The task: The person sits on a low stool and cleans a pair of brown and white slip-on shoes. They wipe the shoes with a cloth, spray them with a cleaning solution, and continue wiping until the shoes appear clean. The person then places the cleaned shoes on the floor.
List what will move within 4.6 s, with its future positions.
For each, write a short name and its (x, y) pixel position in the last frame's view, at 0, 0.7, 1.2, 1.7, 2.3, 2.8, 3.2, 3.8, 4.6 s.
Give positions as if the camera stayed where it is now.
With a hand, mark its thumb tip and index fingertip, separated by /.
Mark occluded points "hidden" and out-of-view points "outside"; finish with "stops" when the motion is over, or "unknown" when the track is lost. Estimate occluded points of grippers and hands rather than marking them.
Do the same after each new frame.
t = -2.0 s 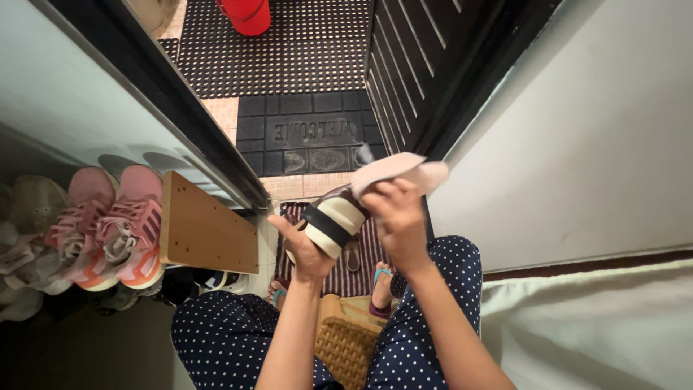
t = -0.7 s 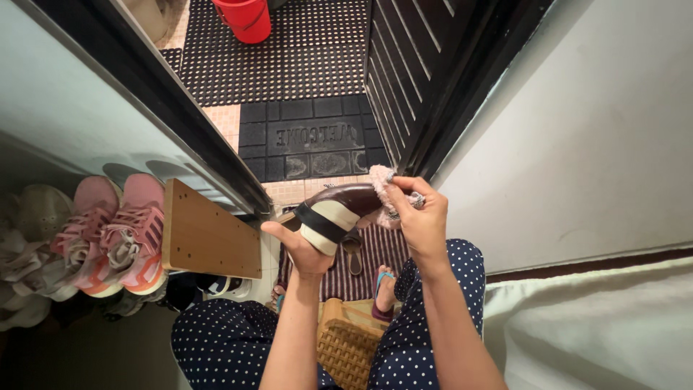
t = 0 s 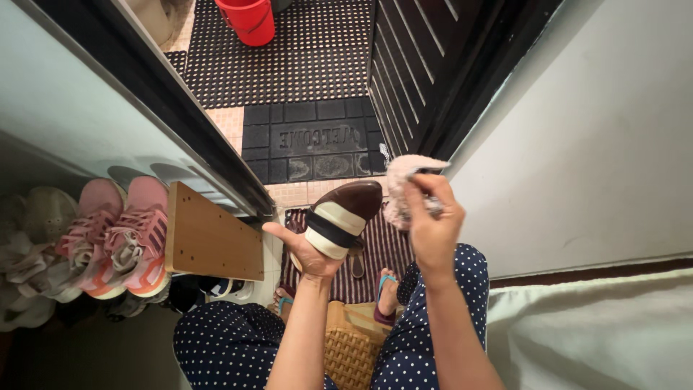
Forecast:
brown and white slip-on shoe: (341, 217) (345, 226) (348, 225) (345, 224) (348, 228) (353, 223) (347, 228) (346, 225) (352, 230)
pale pink cloth: (405, 184) (394, 205) (408, 197) (403, 182) (396, 206) (397, 211) (404, 184) (397, 178) (395, 211)
left hand: (270, 227)/(341, 198) (285, 234)/(345, 206) (278, 232)/(346, 204) (297, 232)/(355, 203) (295, 238)/(349, 208) (289, 235)/(349, 208) (312, 239)/(358, 212) (324, 237)/(362, 210) (293, 238)/(355, 211)
right hand: (405, 186)/(406, 180) (400, 193)/(400, 187) (417, 193)/(419, 185) (374, 210)/(371, 196) (404, 185)/(401, 182) (406, 198)/(404, 194) (383, 192)/(384, 185) (383, 196)/(385, 186) (404, 197)/(401, 191)

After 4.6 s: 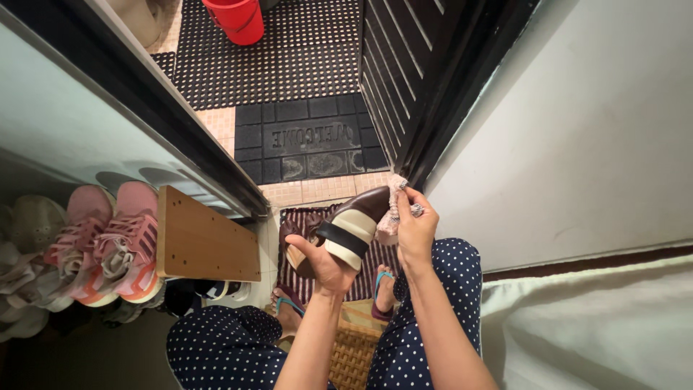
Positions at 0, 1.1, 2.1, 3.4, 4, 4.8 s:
pale pink cloth: (392, 209) (393, 203) (392, 205) (399, 215) (394, 201) (399, 175)
left hand: (290, 238)/(352, 210) (287, 232)/(350, 200) (272, 226)/(347, 203) (275, 235)/(349, 209) (269, 234)/(350, 204) (264, 213)/(345, 186)
right hand: (400, 194)/(398, 189) (399, 191)/(396, 186) (393, 196)/(390, 198) (402, 207)/(398, 204) (399, 194)/(395, 196) (412, 179)/(414, 174)

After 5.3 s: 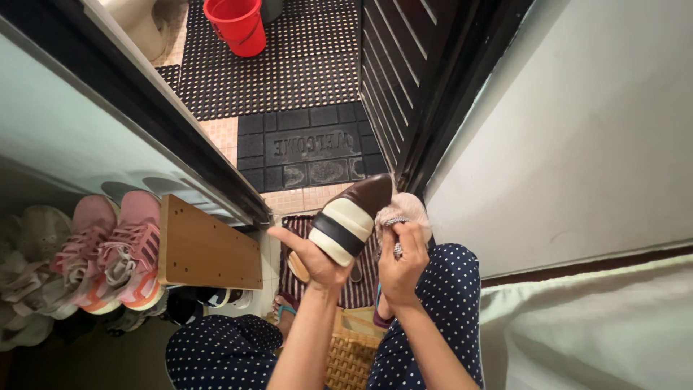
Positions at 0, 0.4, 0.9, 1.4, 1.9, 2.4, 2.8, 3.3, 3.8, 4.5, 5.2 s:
brown and white slip-on shoe: (348, 221) (353, 223) (357, 222) (347, 220) (350, 220) (355, 219) (366, 203) (367, 201) (353, 209) (350, 225) (348, 220)
pale pink cloth: (404, 213) (417, 171) (404, 210) (400, 196) (402, 199) (394, 200) (366, 225) (366, 224) (378, 248) (402, 185) (393, 210)
left hand: (275, 229)/(349, 197) (279, 229)/(350, 198) (306, 231)/(361, 200) (325, 223)/(372, 195) (317, 220)/(371, 199) (306, 219)/(371, 196) (289, 208)/(374, 193) (291, 211)/(379, 194) (285, 219)/(357, 200) (381, 274)/(386, 227) (378, 274)/(388, 221)
right hand: (389, 224)/(394, 223) (414, 187)/(420, 182) (397, 220)/(402, 213) (378, 221)/(372, 204) (376, 218)/(370, 201) (371, 216)/(367, 202) (370, 238)/(365, 226) (374, 239)/(368, 223) (394, 237)/(388, 222) (405, 212)/(391, 186) (398, 234)/(384, 220)

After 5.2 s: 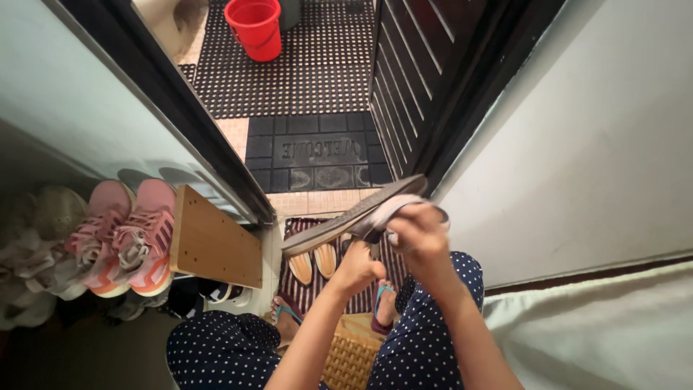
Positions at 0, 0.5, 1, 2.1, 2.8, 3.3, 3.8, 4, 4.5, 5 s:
brown and white slip-on shoe: (355, 217) (356, 220) (352, 228) (357, 235) (351, 229) (347, 223) (347, 227) (348, 229) (344, 216) (347, 219)
pale pink cloth: (401, 208) (415, 192) (402, 202) (409, 199) (409, 173) (390, 236) (400, 183) (405, 194) (377, 244) (413, 181)
left hand: (383, 270)/(393, 221) (271, 234)/(356, 211) (276, 233)/(352, 205) (282, 240)/(361, 209) (268, 227)/(353, 202) (270, 229)/(350, 198) (265, 223)/(350, 198) (265, 229)/(352, 204) (267, 221)/(345, 193) (266, 219)/(350, 195)
right hand: (404, 233)/(392, 217) (424, 187)/(423, 180) (407, 194)/(409, 192) (410, 205)/(413, 203) (414, 185)/(415, 179) (395, 234)/(399, 232) (405, 197)/(408, 187) (401, 207)/(404, 197) (385, 237)/(388, 230) (404, 205)/(405, 190)

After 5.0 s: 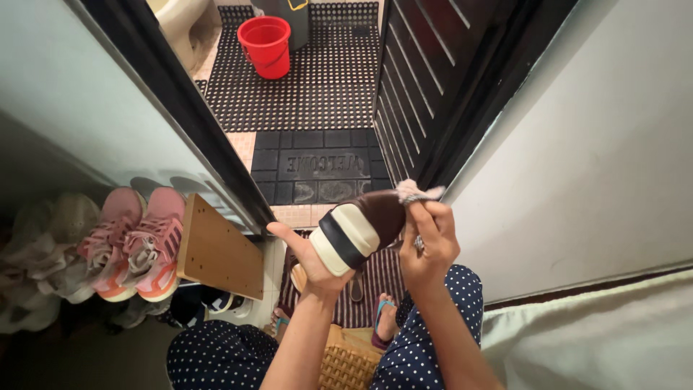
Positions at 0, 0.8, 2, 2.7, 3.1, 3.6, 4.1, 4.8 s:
brown and white slip-on shoe: (352, 231) (344, 209) (346, 207) (352, 208) (353, 207) (360, 210) stops
pale pink cloth: (416, 195) (405, 194) (366, 231) (374, 237) (379, 238) (381, 245) stops
left hand: (275, 229)/(355, 208) (267, 217)/(341, 185) (272, 225)/(331, 194) (284, 209)/(351, 186) (270, 212)/(342, 180) (278, 220)/(356, 189) stops
right hand: (407, 217)/(408, 203) (384, 215)/(383, 199) (383, 248)/(371, 225) (383, 247)/(374, 230) (396, 250)/(386, 227) (388, 270)/(380, 248) (385, 269)/(377, 248) (393, 272)/(381, 248)

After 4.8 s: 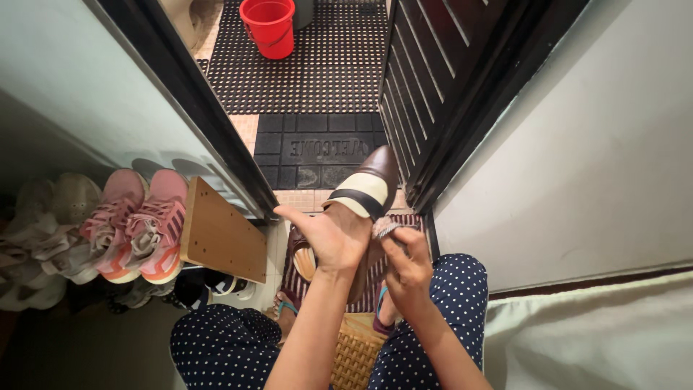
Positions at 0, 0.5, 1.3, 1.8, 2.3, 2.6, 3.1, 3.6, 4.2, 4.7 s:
brown and white slip-on shoe: (364, 193) (361, 194) (366, 193) (363, 192) (366, 211) (347, 223) (355, 230) (354, 231) (345, 228) (343, 224)
pale pink cloth: (382, 232) (385, 219) (387, 253) (380, 223) (404, 196) (392, 205) (405, 205) (401, 214) (398, 195) (404, 193)
left hand: (276, 204)/(357, 172) (280, 207)/(364, 173) (280, 205)/(358, 173) (282, 200)/(367, 173) (290, 216)/(368, 191) (295, 222)/(353, 206) (282, 228)/(358, 207) (288, 235)/(354, 214) (392, 296)/(377, 220) (401, 280)/(384, 228)
right hand: (394, 258)/(383, 234) (389, 248)/(376, 224) (402, 264)/(397, 239) (385, 247)/(378, 223) (411, 185)/(407, 167) (406, 201)/(389, 185) (406, 221)/(404, 208) (412, 215)/(410, 198) (382, 232)/(372, 212) (396, 233)/(383, 216)

